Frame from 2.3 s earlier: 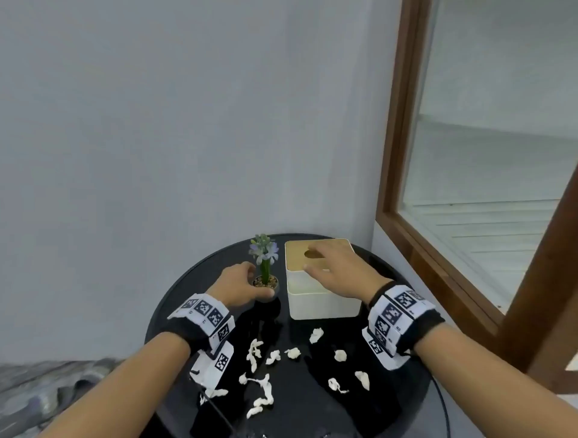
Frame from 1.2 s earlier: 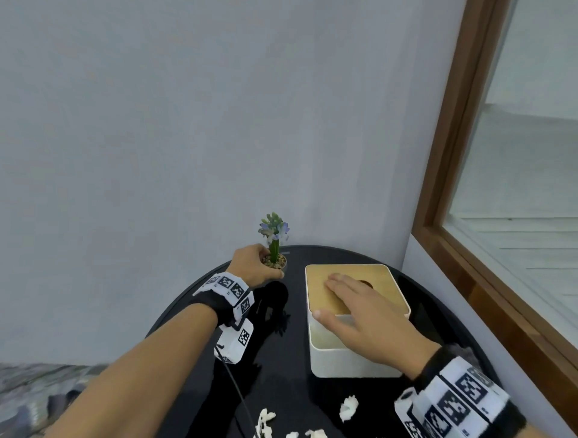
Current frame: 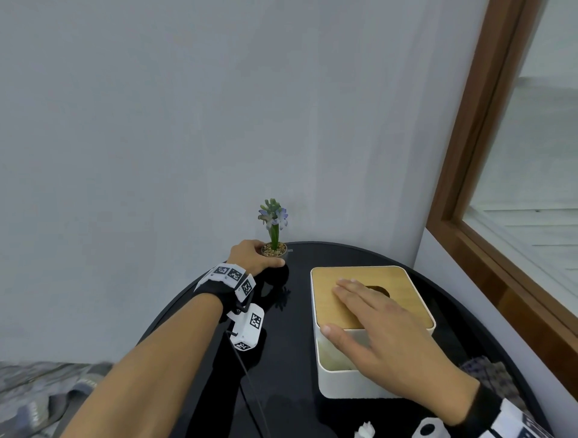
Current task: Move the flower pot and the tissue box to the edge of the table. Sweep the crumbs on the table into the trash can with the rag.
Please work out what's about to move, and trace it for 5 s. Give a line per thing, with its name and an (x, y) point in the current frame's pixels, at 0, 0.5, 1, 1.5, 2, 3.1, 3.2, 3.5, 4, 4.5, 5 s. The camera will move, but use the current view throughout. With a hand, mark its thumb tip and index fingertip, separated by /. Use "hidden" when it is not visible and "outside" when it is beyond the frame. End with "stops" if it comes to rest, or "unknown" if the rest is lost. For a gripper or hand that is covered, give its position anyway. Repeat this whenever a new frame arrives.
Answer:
white tissue box with wooden lid: (370, 331) (370, 331) (370, 331) (370, 334) (355, 301) (332, 254) (333, 254) (334, 254) (334, 259) stops
gray checkered rag: (492, 379) (492, 379) (492, 379) (492, 379) (492, 379) (492, 379) (492, 379) (492, 379) (492, 379) (492, 379) (481, 404)
left hand: (286, 262)/(272, 251) (279, 268)/(255, 253) (313, 324)/(289, 283) (358, 392)/(331, 328) (339, 341)/(325, 297) (317, 275)/(305, 246) (317, 276)/(305, 248) (314, 280)/(304, 253) (319, 348)/(303, 305) outside outside
right hand: (328, 326)/(328, 280) (326, 327)/(332, 281) (376, 342)/(385, 291) (404, 393)/(423, 320) (381, 344)/(398, 293) (351, 277)/(363, 249) (352, 278)/(362, 251) (361, 282)/(366, 252) (396, 357)/(403, 300) outside/(472, 424) (471, 421)/(470, 375)

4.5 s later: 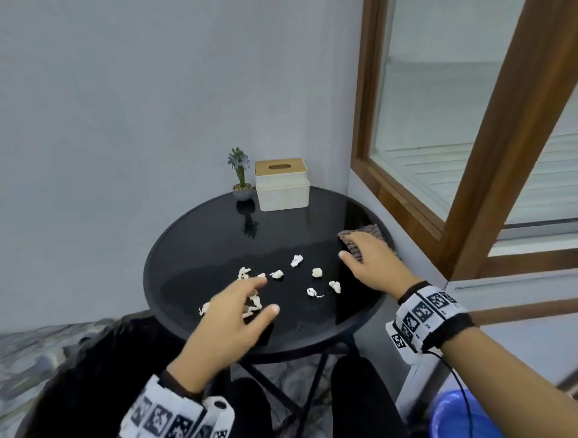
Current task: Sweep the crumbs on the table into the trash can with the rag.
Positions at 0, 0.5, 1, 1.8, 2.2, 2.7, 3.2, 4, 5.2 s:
gray checkered rag: (362, 238) (357, 238) (340, 253) (295, 260) (313, 264) (274, 275) (303, 283) (251, 246) (260, 265)
white paper crumb: (261, 276) (261, 276) (261, 276) (261, 276) (261, 276) (252, 288) (249, 288) hidden hidden
white paper crumb: (276, 275) (276, 275) (276, 275) (276, 275) (276, 275) (263, 287) (259, 288) hidden hidden
white paper crumb: (296, 260) (296, 260) (296, 260) (296, 260) (296, 260) (264, 282) (263, 281) hidden hidden
white paper crumb: (317, 272) (317, 272) (317, 272) (289, 277) (289, 278) (275, 285) (274, 284) hidden hidden
white paper crumb: (312, 292) (312, 292) (312, 292) (298, 292) (298, 293) hidden hidden hidden hidden
white paper crumb: (335, 286) (335, 286) (335, 286) (304, 294) (304, 295) (291, 304) (290, 302) hidden hidden
left hand: (275, 306)/(268, 280) (292, 344)/(290, 325) (286, 343)/(285, 325) (277, 347)/(276, 326) (244, 353)/(232, 324) (244, 353)/(230, 323) (238, 353)/(223, 324) (231, 355)/(220, 326) (232, 351)/(217, 324)
right hand: (341, 253)/(345, 237) (350, 244)/(356, 230) (349, 252)/(341, 253) (308, 257)/(303, 267) (317, 274)/(315, 278) (287, 271)/(282, 278) (309, 288)/(311, 292) (263, 228)/(265, 237) (268, 253)/(264, 259)

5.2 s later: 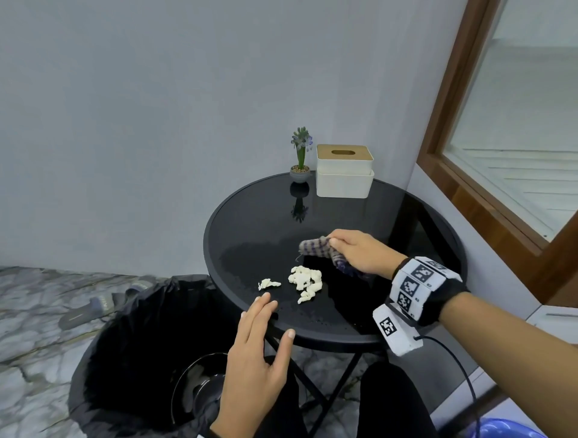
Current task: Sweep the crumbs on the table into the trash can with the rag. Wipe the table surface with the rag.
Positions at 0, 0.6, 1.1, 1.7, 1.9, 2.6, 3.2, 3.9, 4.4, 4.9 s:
gray checkered rag: (323, 250) (325, 263) (307, 267) (256, 258) (238, 256) (214, 225) (213, 247) (215, 253) (235, 267) (222, 270)
left hand: (294, 332)/(280, 302) (267, 312)/(239, 275) (257, 313)/(228, 273) (222, 304)/(202, 273) (198, 304)/(180, 278) (182, 296)/(166, 276) (198, 288)/(183, 267) (202, 293)/(187, 270) stops
right hand: (333, 239)/(325, 245) (330, 271)/(329, 277) (303, 285)/(305, 268) (245, 278)/(254, 258) (230, 274)/(237, 255) (230, 213)/(225, 220) (215, 254)/(214, 249) (219, 267)/(213, 252) (245, 280)/(234, 264) (233, 284)/(219, 265)

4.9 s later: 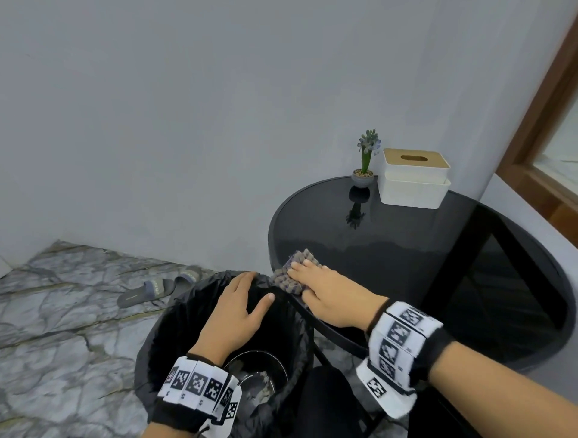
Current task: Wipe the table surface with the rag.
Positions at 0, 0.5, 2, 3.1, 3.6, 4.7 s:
gray checkered rag: (294, 273) (316, 250) (342, 309) (353, 267) (368, 303) (376, 255)
left hand: (271, 293)/(255, 269) (289, 284)/(275, 260) (287, 283)/(276, 261) (298, 288)/(281, 263) (297, 289)/(282, 264) (340, 298)/(323, 269)
right hand: (306, 289)/(290, 268) (313, 267)/(312, 249) (364, 322)/(333, 307) (359, 287)/(350, 262) (381, 332)/(361, 296) (376, 270)/(374, 251)

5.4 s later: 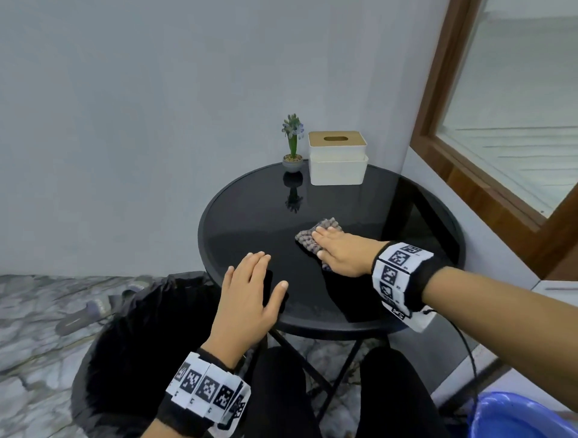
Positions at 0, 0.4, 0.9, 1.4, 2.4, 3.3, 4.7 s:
gray checkered rag: (318, 236) (337, 275) (320, 301) (336, 290) (374, 233) (383, 252) (411, 232)
left hand: (283, 284)/(270, 257) (277, 283)/(265, 257) (277, 283)/(267, 258) (303, 271)/(292, 245) (332, 274)/(317, 249) (330, 277)/(318, 250) (355, 279)/(336, 254)
right hand: (321, 253)/(317, 233) (350, 293)/(332, 267) (341, 328)/(315, 301) (355, 311)/(334, 285) (377, 244)/(375, 227) (400, 268)/(388, 243) (420, 245)/(416, 225)

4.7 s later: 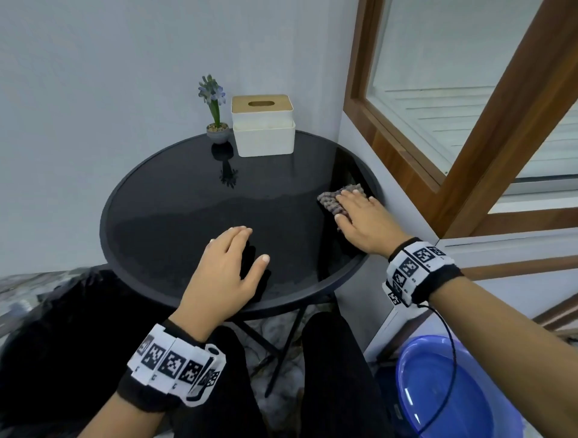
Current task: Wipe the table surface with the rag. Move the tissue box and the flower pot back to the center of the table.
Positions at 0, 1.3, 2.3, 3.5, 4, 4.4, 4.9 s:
white tissue box with wooden lid: (264, 125) (264, 125) (264, 125) (263, 121) (276, 141) (278, 158) (279, 165)
left hand: (265, 257)/(250, 231) (301, 243)/(286, 211) (271, 188)/(252, 152) (251, 134)/(239, 130) (258, 156)/(249, 146) (259, 176)/(250, 160) (257, 190)/(246, 170)
right hand: (339, 214)/(339, 194) (336, 199)/(334, 185) (316, 203)/(327, 171) (279, 136)/(289, 131) (296, 158)/(305, 150) (303, 179)/(311, 172) (299, 190)/(313, 175)

